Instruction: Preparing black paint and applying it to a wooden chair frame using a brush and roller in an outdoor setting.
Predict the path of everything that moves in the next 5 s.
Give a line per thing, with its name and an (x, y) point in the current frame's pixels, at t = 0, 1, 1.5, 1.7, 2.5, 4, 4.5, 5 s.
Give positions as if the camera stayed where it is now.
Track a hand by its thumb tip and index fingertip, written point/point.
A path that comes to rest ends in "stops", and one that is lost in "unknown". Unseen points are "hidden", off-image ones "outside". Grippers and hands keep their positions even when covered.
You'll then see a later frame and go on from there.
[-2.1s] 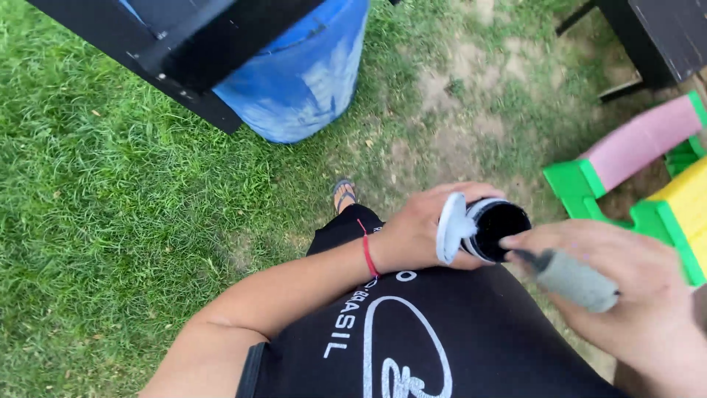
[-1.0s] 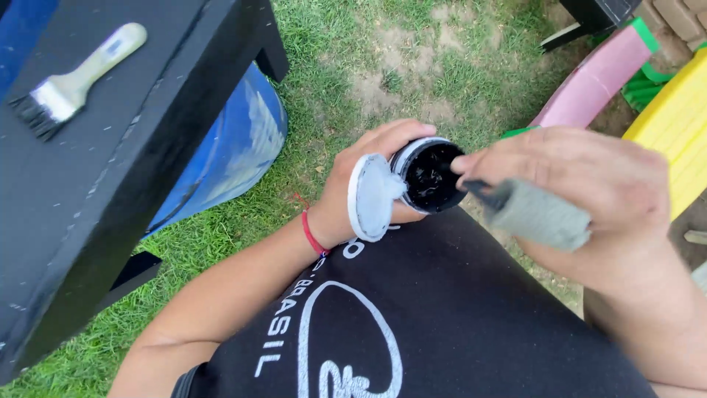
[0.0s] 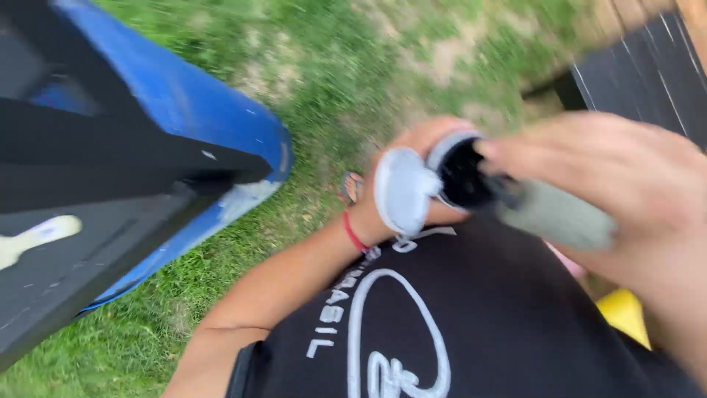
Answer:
small black paint jar with white flip lid: (462, 171) outside outside outside outside (611, 162) (555, 359) outside
small gray paint roller with black handle: (536, 207) outside outside outside outside outside outside outside
left hand: (480, 202)/(471, 131) outside outside outside outside (659, 142)/(574, 162) (587, 346)/(523, 362) (582, 397)/outside
right hand: (504, 203)/(483, 170) outside outside outside outside outside outside outside

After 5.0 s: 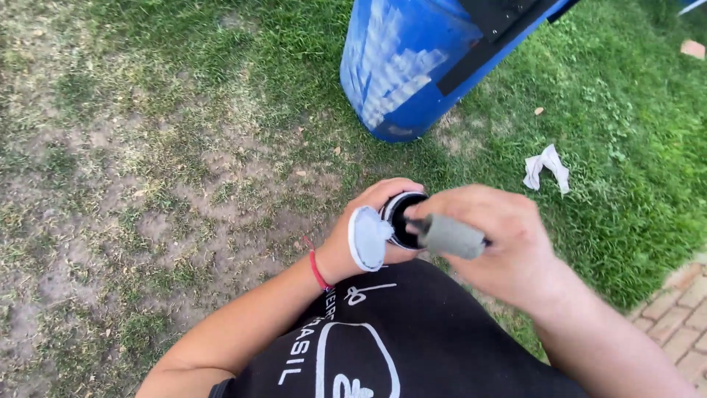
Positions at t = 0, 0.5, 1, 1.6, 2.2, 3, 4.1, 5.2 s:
small black paint jar with white flip lid: (403, 219) (398, 222) (382, 229) (387, 235) (382, 229) (395, 221) (387, 236) (394, 231)
small gray paint roller with black handle: (444, 234) (441, 245) (425, 268) (454, 256) (427, 252) (447, 235) (434, 247) (443, 245)
left hand: (423, 248)/(420, 193) (412, 251)/(412, 197) (398, 259)/(394, 200) (398, 261)/(393, 203) (401, 261)/(399, 204) (415, 253)/(413, 196) (403, 265)/(400, 205) (407, 265)/(405, 199)
right hand: (424, 234)/(417, 219) (415, 243)/(413, 229) (402, 258)/(399, 246) (414, 245)/(412, 237) (416, 242)/(404, 233) (444, 234)/(430, 222) (420, 249)/(413, 240) (412, 250)/(410, 238)

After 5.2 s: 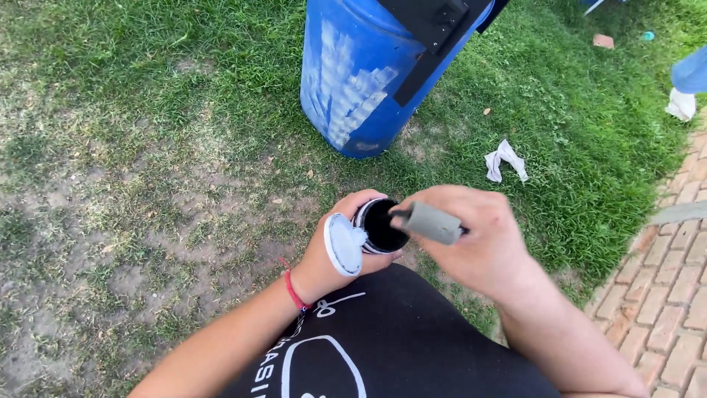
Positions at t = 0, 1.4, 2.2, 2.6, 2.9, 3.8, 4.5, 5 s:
small black paint jar with white flip lid: (380, 226) (372, 224) (284, 158) outside outside outside outside outside
small gray paint roller with black handle: (426, 222) (429, 199) (299, 98) outside outside outside outside outside
left hand: (398, 255)/(385, 194) (391, 249)/(376, 191) (319, 172)/(284, 127) (297, 14)/outside outside outside outside outside
right hand: (401, 232)/(397, 221) (396, 217)/(400, 208) (407, 67)/(387, 34) outside outside outside outside outside

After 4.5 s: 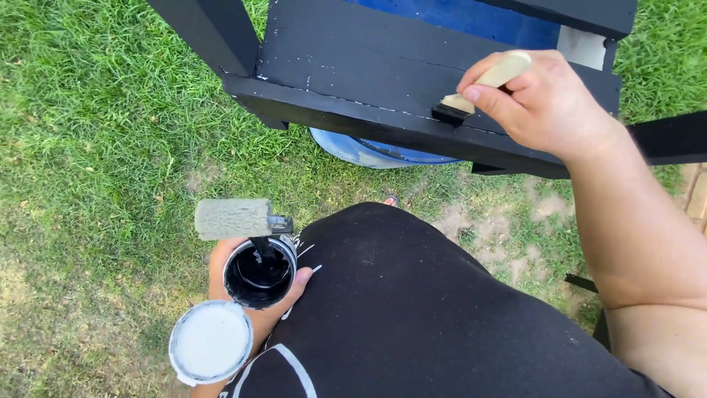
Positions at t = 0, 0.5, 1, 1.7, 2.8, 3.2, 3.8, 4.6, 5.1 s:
small black paint jar with white flip lid: (260, 272) (246, 280) (252, 279) (263, 278) (256, 286) (244, 297) (234, 301) (230, 312) (231, 308)
small gray paint roller with black handle: (244, 228) (224, 236) (239, 233) (258, 228) (262, 232) (241, 242) (227, 245) stops
paintbrush with pale handle: (477, 88) (439, 83) (422, 109) (443, 63) (340, 15) (297, 39) (319, 66) outside (284, 39)
left hand: (305, 276)/(255, 243) (292, 281)/(238, 250) (296, 279)/(243, 244) (307, 281)/(258, 241) (299, 285)/(251, 251) (287, 290)/(233, 262) (278, 294)/(221, 267) (273, 300)/(216, 277) (274, 299)/(217, 273)
right hand: (466, 87)/(466, 97) (435, 79)/(437, 88) (433, 126)/(426, 114) (451, 42)/(445, 45) (349, 6)/(348, 11) (317, 32)/(320, 41) (345, 65)/(339, 62) outside (305, 33)/(300, 32)

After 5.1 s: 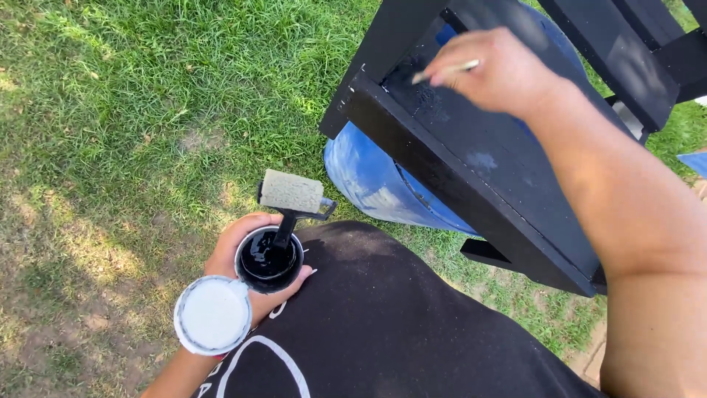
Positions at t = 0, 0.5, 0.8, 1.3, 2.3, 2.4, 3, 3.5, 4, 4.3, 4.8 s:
small black paint jar with white flip lid: (268, 259) (267, 260) (266, 256) (276, 255) (285, 245) (284, 244) (252, 231) (162, 205) (142, 197) (138, 190) (132, 189)
small gray paint roller with black handle: (292, 203) (293, 202) (291, 199) (305, 199) (317, 192) (316, 191) (290, 172) (221, 157) (205, 151) (198, 143) (193, 142)
paintbrush with pale handle: (439, 73) (434, 67) (460, 48) (446, 84) (466, 86) (473, 76) (440, 147) (364, 125) (381, 106) (408, 119) (384, 118)
left hand: (307, 269)/(276, 221) (305, 269)/(272, 220) (305, 267)/(274, 220) (312, 266)/(281, 215) (321, 258)/(293, 209) (320, 257)/(292, 209) (290, 244)/(254, 191) (198, 230)/(173, 166) (178, 223)/(162, 161) (173, 224)/(157, 157) (163, 217)/(152, 155)
right hand: (436, 78)/(431, 75) (435, 59)/(432, 59) (459, 32)/(453, 43) (442, 76)/(439, 92) (463, 92)/(457, 93) (464, 87)/(461, 90) (437, 160)/(429, 150) (352, 147)/(353, 135) (383, 114)/(377, 108) (411, 124)/(399, 119) (380, 124)/(376, 118)

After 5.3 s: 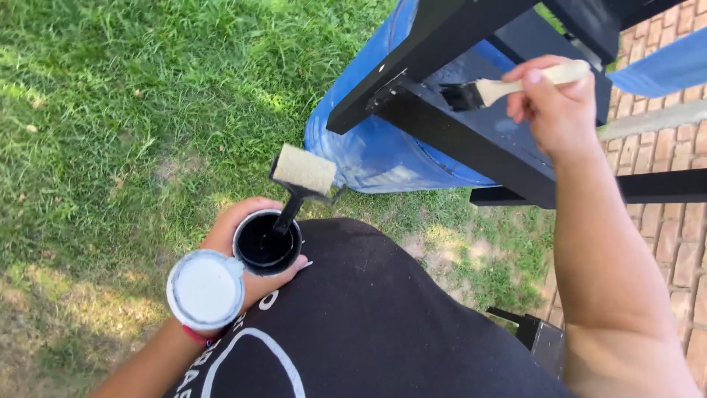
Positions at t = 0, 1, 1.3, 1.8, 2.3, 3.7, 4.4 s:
small black paint jar with white flip lid: (266, 241) (277, 229) (280, 228) (283, 214) (291, 199) (421, 229) (448, 245)
small gray paint roller with black handle: (302, 180) (312, 170) (319, 170) (318, 159) (308, 148) (436, 183) (456, 202)
paintbrush with pale handle: (511, 86) (486, 130) (430, 123) (531, 125) (610, 236) (664, 137) (559, 157)
left hand: (303, 260)/(277, 207) (310, 249)/(286, 197) (314, 245)/(285, 191) (315, 237)/(294, 183) (320, 229)/(305, 169) (439, 251)/(425, 199) (463, 258)/(450, 213)
right hand: (517, 68)/(502, 76) (493, 123)/(489, 129) (446, 116)/(438, 121) (538, 118)/(536, 122) (633, 238)/(613, 237) (670, 135)/(653, 132) (555, 165)/(555, 159)

